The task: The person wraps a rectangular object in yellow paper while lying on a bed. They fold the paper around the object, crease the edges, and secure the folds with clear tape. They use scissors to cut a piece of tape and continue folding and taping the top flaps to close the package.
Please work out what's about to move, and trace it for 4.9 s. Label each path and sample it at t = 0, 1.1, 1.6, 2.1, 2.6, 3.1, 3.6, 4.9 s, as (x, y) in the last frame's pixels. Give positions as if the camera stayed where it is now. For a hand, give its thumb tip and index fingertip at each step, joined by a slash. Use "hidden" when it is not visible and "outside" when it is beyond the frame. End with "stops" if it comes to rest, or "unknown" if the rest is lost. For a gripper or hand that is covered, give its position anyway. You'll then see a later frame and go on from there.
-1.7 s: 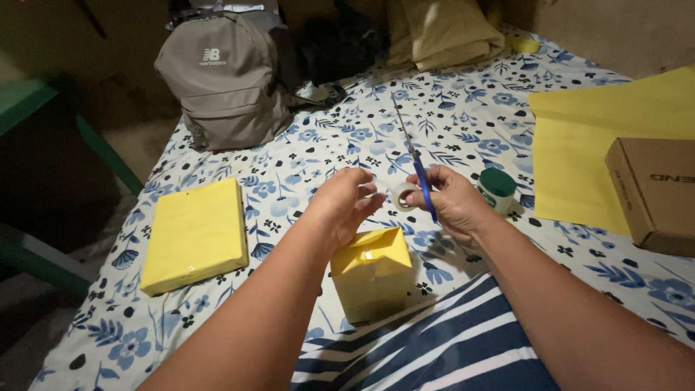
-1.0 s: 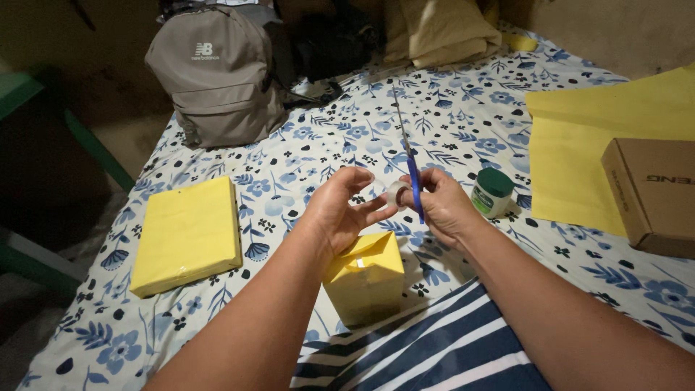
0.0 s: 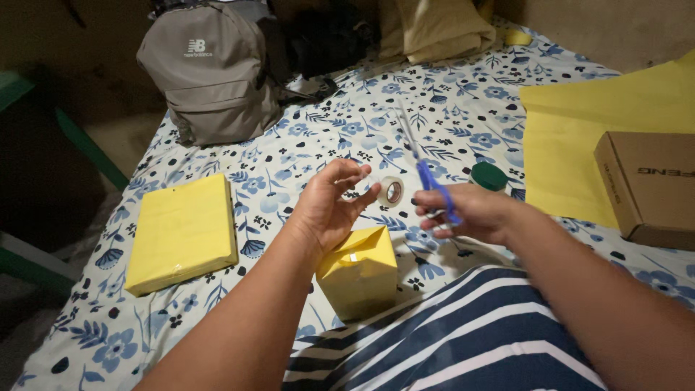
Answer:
blue-handled scissors: (422, 169) (426, 218) (411, 219) (405, 210) (405, 206) (403, 203) (401, 199) (401, 194)
right hand: (417, 195)/(415, 209) (463, 222)/(457, 276) (439, 230)/(431, 283) (433, 214)/(421, 270) (432, 210)/(423, 267) (431, 201)/(419, 263) (428, 199)/(415, 259) (435, 191)/(424, 249)

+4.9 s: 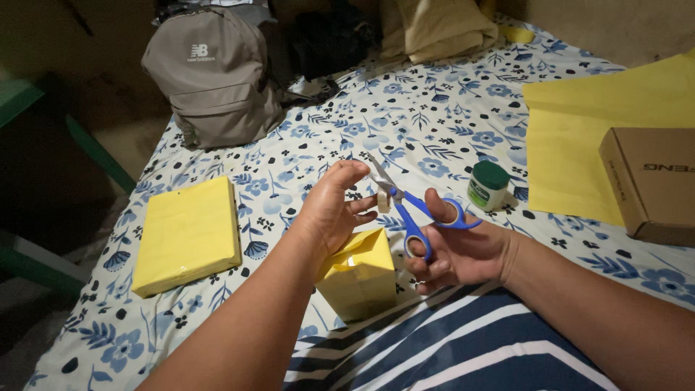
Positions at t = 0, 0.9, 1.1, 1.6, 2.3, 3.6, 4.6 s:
blue-handled scissors: (399, 195) (404, 192) (404, 193) (437, 196) (437, 232) (422, 268) (422, 268)
roll of clear tape: (383, 200) (382, 200) (376, 198) (370, 200) (377, 199) (459, 227) (459, 227)
left hand: (365, 168)/(361, 170) (367, 169)/(367, 170) (368, 169)/(367, 170) (366, 170)/(365, 170) (368, 172)/(368, 171) (368, 176)/(369, 178) (377, 196)/(384, 170)
right hand: (434, 191)/(424, 250) (444, 186)/(429, 246) (443, 184)/(425, 246) (423, 209)/(438, 246) (453, 246)/(453, 231) (413, 159)/(402, 162) (395, 174)/(405, 150)

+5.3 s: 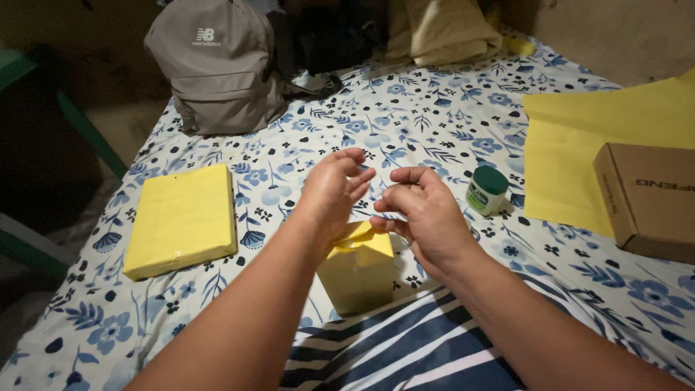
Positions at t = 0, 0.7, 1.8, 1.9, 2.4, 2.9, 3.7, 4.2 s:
left hand: (355, 164)/(361, 150) (335, 227)/(348, 218) (315, 260)/(342, 242) (317, 265)/(340, 244) (315, 281)/(334, 252) (320, 271)/(336, 249) (328, 239)/(338, 239) (338, 243)/(337, 243)
right hand: (389, 192)/(393, 177) (387, 184)/(390, 168) (376, 190)/(374, 176) (372, 189)/(371, 177) (369, 209)/(364, 197) (365, 225)/(360, 212) (354, 232)/(350, 220) (354, 235)/(349, 223)

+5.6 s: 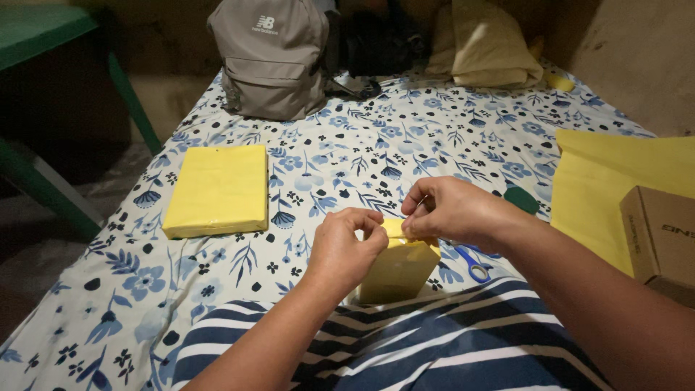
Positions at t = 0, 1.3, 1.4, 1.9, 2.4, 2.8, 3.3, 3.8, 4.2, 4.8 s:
left hand: (380, 232)/(377, 240) (383, 238)/(377, 246) (383, 239)/(377, 246) (385, 242)/(376, 249) (386, 242)/(375, 247) (388, 239)/(385, 240) (387, 235)/(377, 244) (386, 240)/(377, 247) (387, 247)/(373, 249) (389, 250)/(370, 258)
right hand: (405, 229)/(406, 218) (412, 235)/(419, 214) (413, 236)/(419, 214) (413, 242)/(419, 219) (414, 243)/(419, 219) (413, 239)/(418, 216) (415, 244)/(417, 222) (414, 248)/(417, 222) stops

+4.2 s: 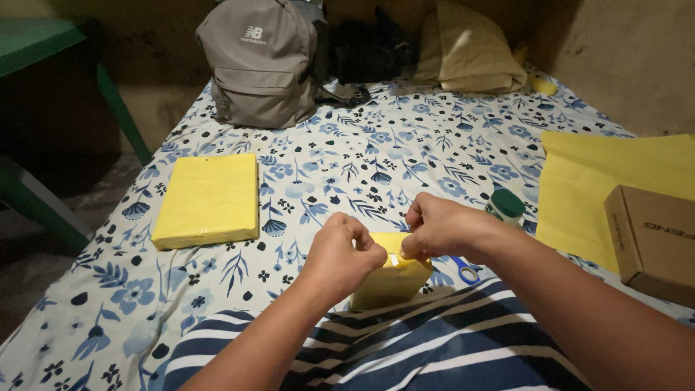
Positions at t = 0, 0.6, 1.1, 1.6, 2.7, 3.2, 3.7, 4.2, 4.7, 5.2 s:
small box wrapped in yellow paper: (391, 274) (391, 274) (387, 275) (388, 274) (382, 266) (386, 264) (386, 264) stops
left hand: (378, 253)/(365, 255) (380, 256)/(362, 264) (367, 258)/(348, 259) (367, 254)/(382, 229) (371, 255)/(368, 242) (379, 239)/(375, 239) (376, 231)/(378, 240) (385, 236)/(380, 236) (382, 229)/(381, 233) (383, 226)/(382, 245)
right hand: (407, 254)/(411, 228) (405, 256)/(409, 232) (398, 256)/(418, 240) (395, 236)/(412, 245) (415, 253)/(413, 242) (409, 232)/(403, 242) (406, 229)/(402, 239) (402, 232)/(402, 234) (406, 227)/(399, 237) (409, 224)/(404, 237)

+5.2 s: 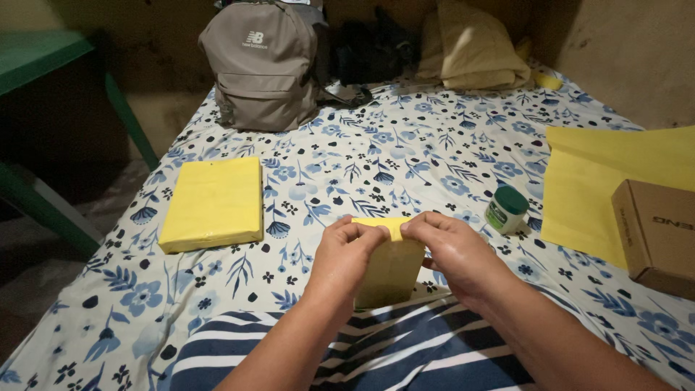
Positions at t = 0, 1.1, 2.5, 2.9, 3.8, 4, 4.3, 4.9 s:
left hand: (381, 231)/(382, 249) (386, 238)/(385, 245) (384, 238)/(384, 248) (385, 260)/(378, 230) (384, 253)/(380, 242) (385, 252)/(381, 242) (390, 255)/(389, 239) (390, 252)/(387, 242)
right hand: (408, 228)/(403, 241) (409, 235)/(404, 243) (404, 260)/(400, 243) stops

